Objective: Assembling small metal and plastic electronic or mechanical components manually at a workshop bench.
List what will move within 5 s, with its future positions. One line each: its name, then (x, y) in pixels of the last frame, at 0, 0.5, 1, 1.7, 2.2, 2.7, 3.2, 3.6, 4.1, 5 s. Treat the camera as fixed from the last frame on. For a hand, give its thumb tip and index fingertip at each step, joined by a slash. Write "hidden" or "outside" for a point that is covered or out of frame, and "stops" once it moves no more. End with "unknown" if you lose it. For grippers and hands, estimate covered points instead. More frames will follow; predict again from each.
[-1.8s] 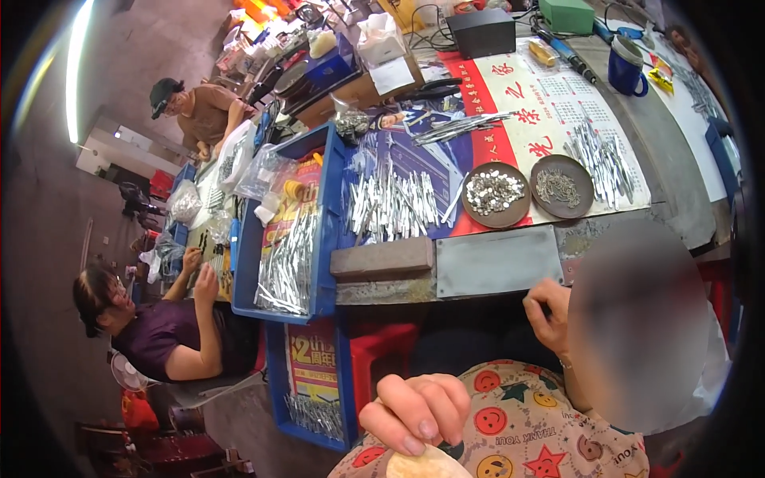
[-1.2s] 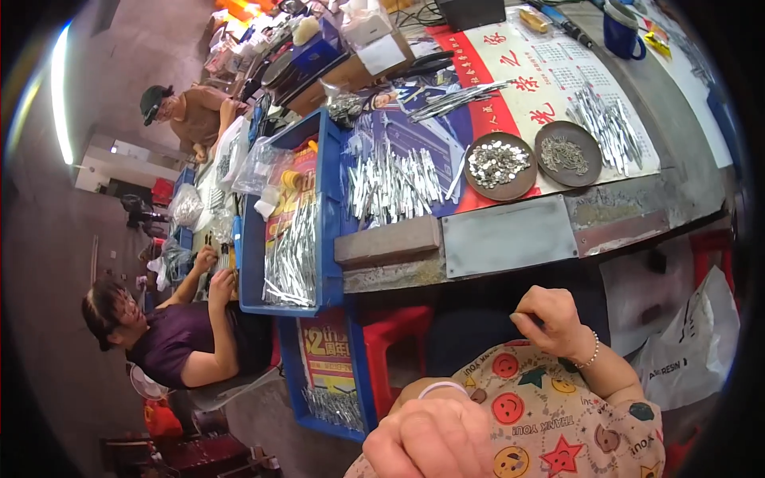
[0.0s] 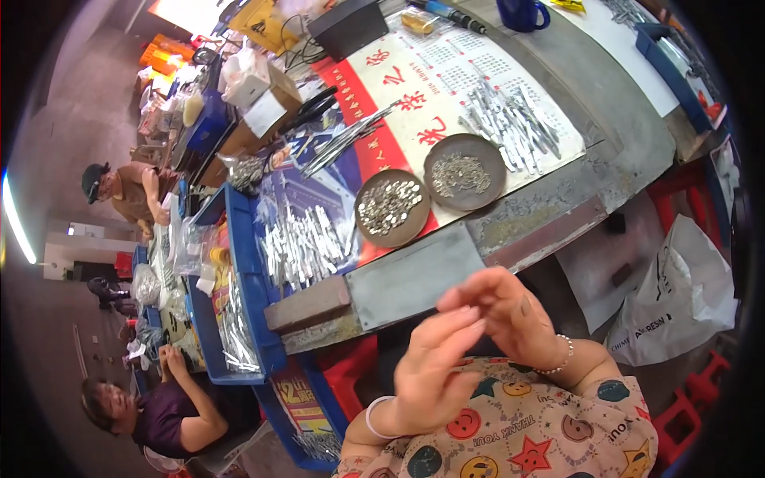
slim silver metal tweezer piece: hidden hidden hidden hidden hidden hidden hidden (402, 374) (413, 352) (403, 335)
left hand: (478, 364)/(477, 327) (378, 267)/(388, 249) (361, 117)/(359, 113) (371, 119)/(371, 120) (403, 101)/(395, 96) (355, 41)/(350, 48) (481, 283)/(483, 274) (383, 342)/(385, 334) (395, 326)/(395, 322) (383, 286)/(389, 282)
right hand: (526, 296)/(464, 289) (542, 239)/(525, 222) (505, 233)/(504, 227) (497, 236)/(498, 233) (498, 217)/(495, 216) (506, 212)/(506, 219) (519, 273)/(507, 249) (446, 357)/(443, 348) (433, 367)/(427, 374) (426, 376)/(413, 375)

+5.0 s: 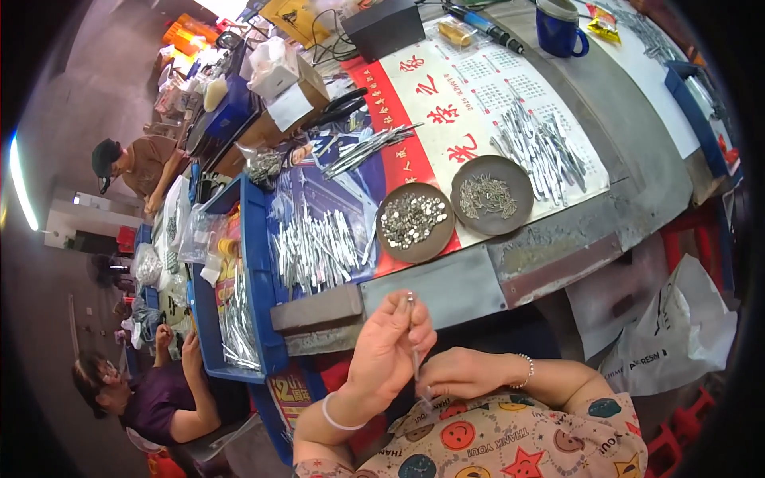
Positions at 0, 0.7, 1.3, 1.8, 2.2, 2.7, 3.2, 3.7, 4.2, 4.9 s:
slim silver metal tweezer piece: (415, 353) (439, 370) (450, 325) (364, 379) (373, 380) (377, 389) (298, 394) (453, 372) (422, 348) (379, 328)
left hand: (401, 303)/(408, 299) (364, 124)/(363, 121) (432, 325)/(436, 299) (358, 378)/(379, 374) (367, 380)/(385, 370) (370, 388)/(388, 378) (298, 379)/(314, 372) (452, 378)/(468, 382) (419, 348)/(434, 331) (373, 330)/(383, 330)
right hand: (432, 393)/(419, 391) (446, 369)/(437, 361) (448, 348)/(447, 355) (418, 404)/(418, 395) (383, 472)/(388, 466) outside (305, 456)/(310, 452) (441, 373)/(438, 368) (526, 301)/(526, 288) (464, 259)/(457, 250)

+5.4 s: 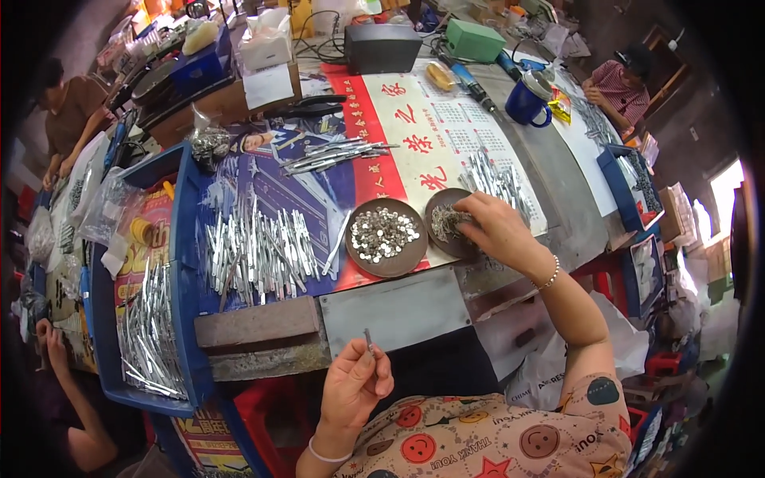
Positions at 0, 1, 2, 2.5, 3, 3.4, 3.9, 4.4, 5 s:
slim silver metal tweezer piece: (372, 356) (410, 369) (392, 363) (390, 369) (411, 384) (416, 374) (423, 378) (426, 372) (442, 396)
left hand: (365, 356)/(372, 354) (406, 370)/(415, 368) (377, 364)/(392, 363) (388, 367)/(388, 374) (410, 378)/(407, 382) (413, 374)/(414, 380) (419, 378)/(415, 384) (421, 372)/(420, 380) (422, 400)/(427, 398)
right hand: (464, 226)/(463, 210) (468, 209)/(470, 207) (407, 361)/(405, 353) (400, 370)/(393, 362) (417, 373)/(423, 370) (424, 363)/(429, 363) (428, 367)/(433, 363) (431, 363)/(435, 359) (448, 391)/(443, 389)

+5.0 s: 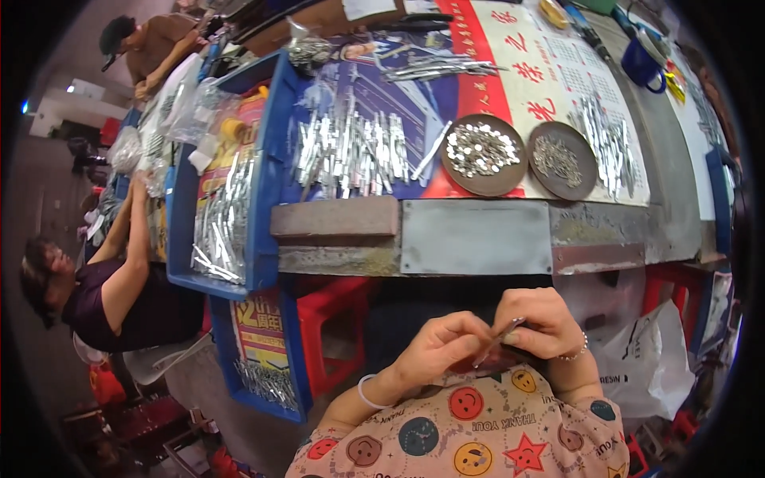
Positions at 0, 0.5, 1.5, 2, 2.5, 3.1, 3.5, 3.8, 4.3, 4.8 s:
slim silver metal tweezer piece: (497, 341) (470, 321) (507, 370) (447, 306) (424, 313) (435, 311) (455, 309) (458, 308) (471, 318) (487, 330)
left hand: (476, 339)/(482, 338) (437, 279)/(411, 252) (495, 365)/(508, 359) (442, 307)/(455, 297) (419, 312)/(431, 304) (434, 311)/(444, 301) (452, 310)/(457, 296) (455, 315)/(462, 298) (466, 326)/(474, 303) (482, 341)/(492, 323)
right hand: (505, 336)/(500, 332) (479, 316)/(471, 314) (470, 293)/(443, 309) (469, 312)/(459, 288) (501, 197)/(495, 177) (494, 199)/(497, 188) (501, 296)/(506, 291) (490, 321)/(492, 312) (480, 326)/(485, 319) (492, 332)/(500, 321)

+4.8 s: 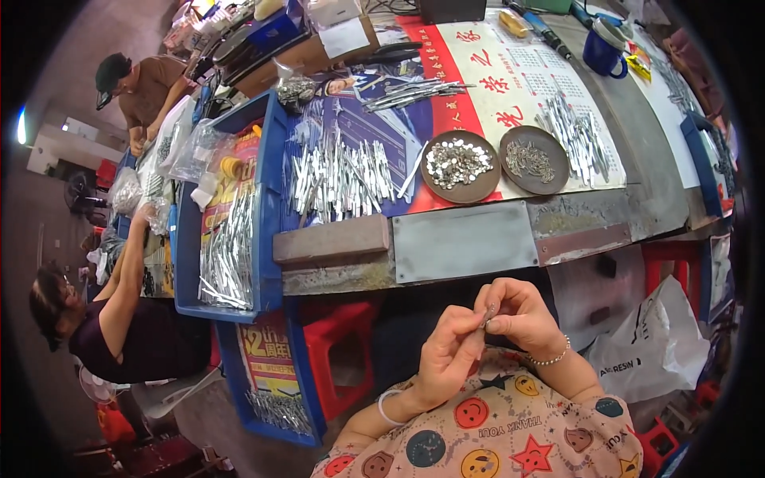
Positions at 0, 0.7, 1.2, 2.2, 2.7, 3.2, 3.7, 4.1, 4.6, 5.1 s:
slim silver metal tweezer piece: (483, 325) (481, 325) (469, 317) (466, 311) (474, 300) (482, 295) (481, 300) (480, 302) (490, 302) (487, 303)
left hand: (480, 338)/(486, 318) (478, 333)/(479, 316) (470, 326)/(469, 311) (468, 321)/(467, 308) (473, 306)/(475, 291) (480, 308)/(483, 291) (477, 312)/(475, 294) (478, 315)/(475, 295) (486, 317)/(486, 301) (481, 317)/(481, 302)
right hand: (488, 326)/(494, 315) (482, 324)/(485, 314) (479, 317)/(479, 305) (468, 306)/(472, 304) (479, 292)/(475, 290) (487, 295)/(490, 294) (486, 295)/(482, 290) (483, 295)/(482, 297) (490, 294)/(490, 302) (485, 298)/(486, 299)

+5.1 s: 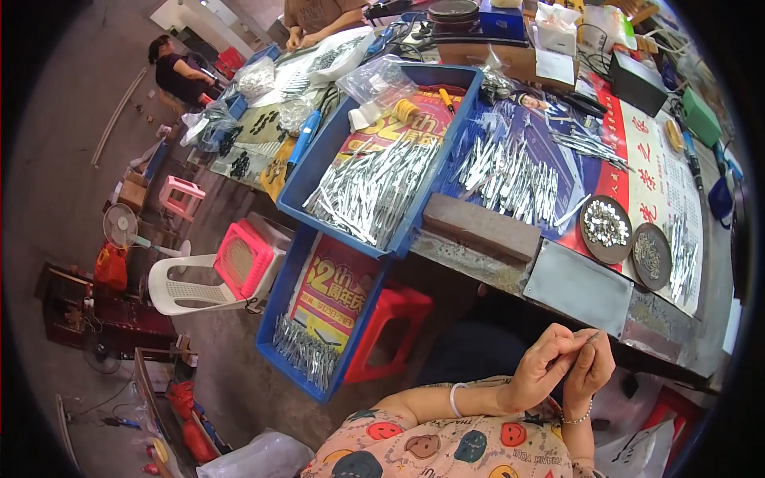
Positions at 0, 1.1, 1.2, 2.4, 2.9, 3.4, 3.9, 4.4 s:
slim silver metal tweezer piece: (585, 345) (580, 356) (582, 357) (548, 342) (562, 348) (562, 345) (557, 344) (567, 347)
left hand: (571, 356)/(583, 342) (567, 365)/(581, 352) (566, 365)/(581, 353) (540, 353)/(543, 341) (551, 362)/(560, 342) (554, 358)/(561, 342) (551, 356)/(552, 341) (553, 352)/(558, 345)
right hand: (587, 340)/(582, 343) (578, 349)/(577, 358) (577, 351)/(576, 359) (559, 335)/(578, 316) (565, 343)/(569, 348) (562, 342)/(569, 349) (555, 344)/(576, 336) (602, 329)/(574, 336)

